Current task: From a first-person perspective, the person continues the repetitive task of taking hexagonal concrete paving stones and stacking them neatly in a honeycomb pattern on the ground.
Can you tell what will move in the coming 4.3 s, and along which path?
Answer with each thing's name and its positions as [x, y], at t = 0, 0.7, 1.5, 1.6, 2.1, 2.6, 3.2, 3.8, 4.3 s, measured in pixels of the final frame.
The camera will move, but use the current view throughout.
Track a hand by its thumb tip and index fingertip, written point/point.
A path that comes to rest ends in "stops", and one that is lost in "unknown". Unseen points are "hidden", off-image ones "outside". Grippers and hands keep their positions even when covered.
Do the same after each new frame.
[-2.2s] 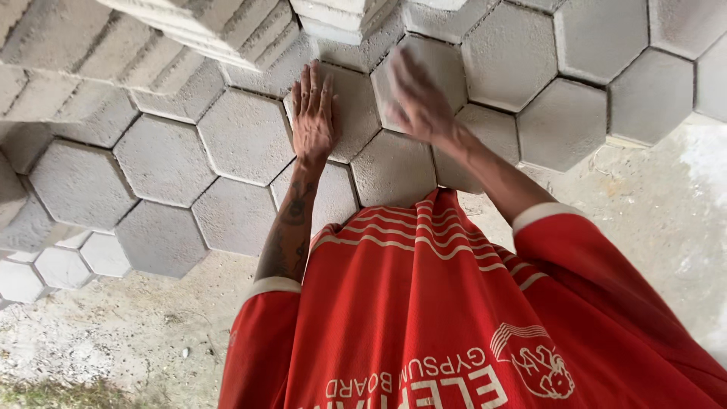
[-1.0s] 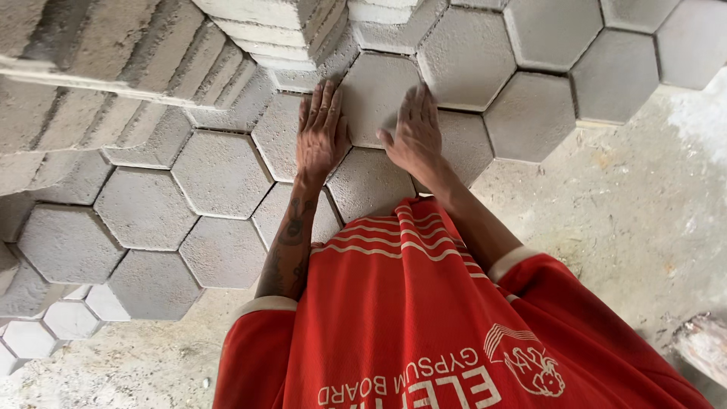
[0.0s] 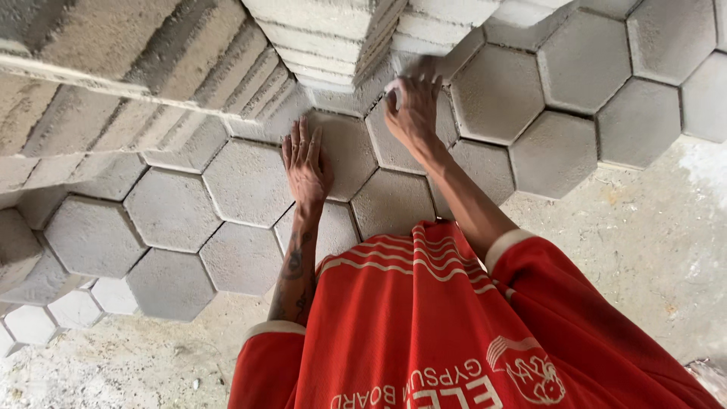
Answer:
left hand: [321, 146]/[319, 127] [317, 147]/[317, 127] [316, 150]/[316, 127] [315, 152]/[314, 128] [316, 148]/[316, 125] [317, 147]/[318, 125] [364, 176]/[364, 153] [420, 212]/[422, 191] [428, 214]/[430, 192]
right hand: [393, 95]/[395, 88] [366, 97]/[367, 91] [377, 92]/[369, 85] [375, 95]/[371, 76] [368, 106]/[362, 81] [352, 124]/[358, 85] [409, 179]/[441, 150] [453, 202]/[480, 178] [468, 221]/[499, 199]

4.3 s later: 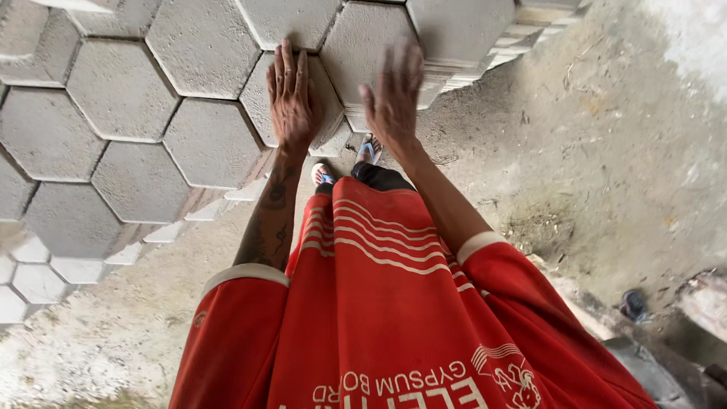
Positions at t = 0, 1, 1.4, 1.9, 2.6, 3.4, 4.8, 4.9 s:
left hand: [309, 80]/[303, 49] [361, 11]/outside outside outside outside outside [190, 157]/[164, 138] [186, 159]/[160, 139]
right hand: [361, 85]/[388, 47] [423, 28]/outside outside outside outside outside [238, 141]/[233, 92] [240, 181]/[232, 128]

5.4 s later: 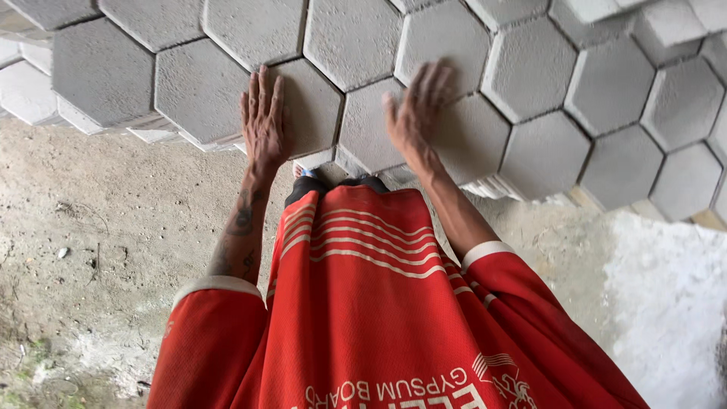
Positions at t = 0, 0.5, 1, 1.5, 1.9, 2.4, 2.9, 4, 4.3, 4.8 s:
left hand: [284, 107]/[278, 77] [280, 105]/[277, 78] [226, 11]/outside outside outside outside outside outside outside outside
right hand: [387, 94]/[426, 63] [334, 50]/[360, 14] [278, 22]/outside outside outside outside outside outside outside [285, 10]/outside

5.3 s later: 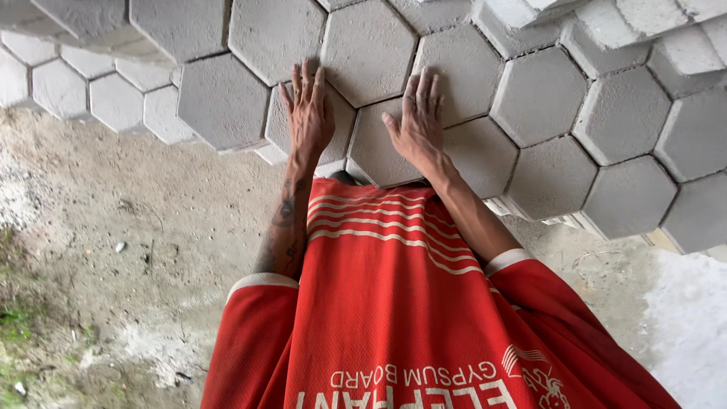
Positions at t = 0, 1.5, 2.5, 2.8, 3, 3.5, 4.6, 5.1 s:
left hand: [324, 97]/[321, 69] [254, 94]/[249, 64] [266, 32]/[261, 10] [280, 37]/[275, 7] [280, 36]/[277, 7] [277, 36]/[276, 8] [245, 28]/outside [250, 29]/outside
right hand: [383, 113]/[414, 77] [331, 131]/[342, 105] [358, 40]/[388, 9] [339, 47]/[341, 7] [337, 41]/outside [337, 38]/outside outside [286, 14]/outside

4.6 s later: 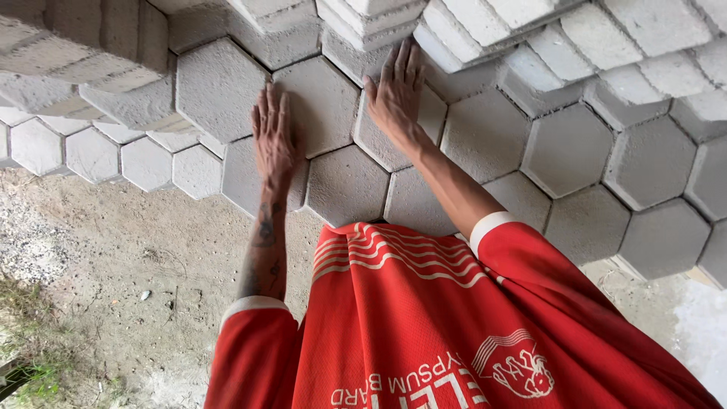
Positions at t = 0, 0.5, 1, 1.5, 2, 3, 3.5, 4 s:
left hand: [293, 120]/[282, 92] [297, 120]/[282, 92] [291, 122]/[277, 95] [271, 115]/[264, 79] [266, 112]/[263, 82] [193, 67]/[199, 47] [196, 66]/[203, 42] [198, 69]/[206, 45]
right hand: [366, 75]/[396, 45] [334, 108]/[327, 76] [362, 154]/[383, 122] [351, 154]/[373, 118] [349, 149]/[367, 118] [255, 44]/[285, 13] [268, 40]/[315, 33] [273, 51]/[302, 17]

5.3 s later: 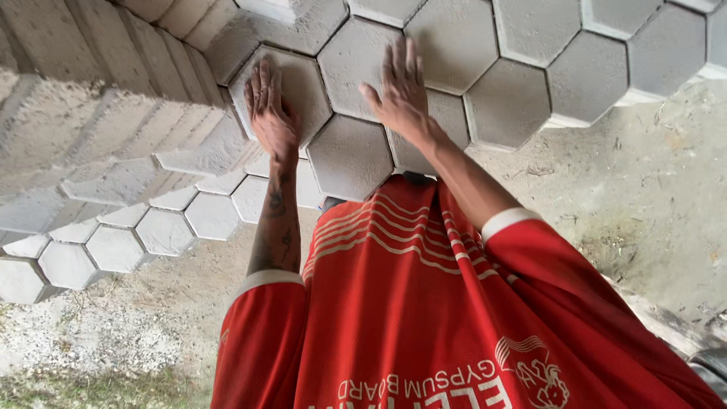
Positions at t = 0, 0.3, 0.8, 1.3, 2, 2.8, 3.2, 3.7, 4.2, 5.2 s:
left hand: [278, 101]/[277, 69] [275, 95]/[275, 68] [282, 103]/[279, 68] [377, 153]/[374, 134] [369, 168]/[362, 150] [369, 175]/[368, 155] [369, 177]/[366, 156] [366, 180]/[366, 159] [365, 184]/[364, 160] [369, 178]/[371, 153]
right hand: [363, 82]/[389, 44] [378, 109]/[401, 71] [402, 159]/[420, 127] [420, 134]/[427, 101] [399, 196]/[398, 159] [418, 180]/[454, 151] [428, 188]/[442, 167] [402, 205]/[404, 168] [428, 177]/[440, 155] [438, 179]/[465, 163]

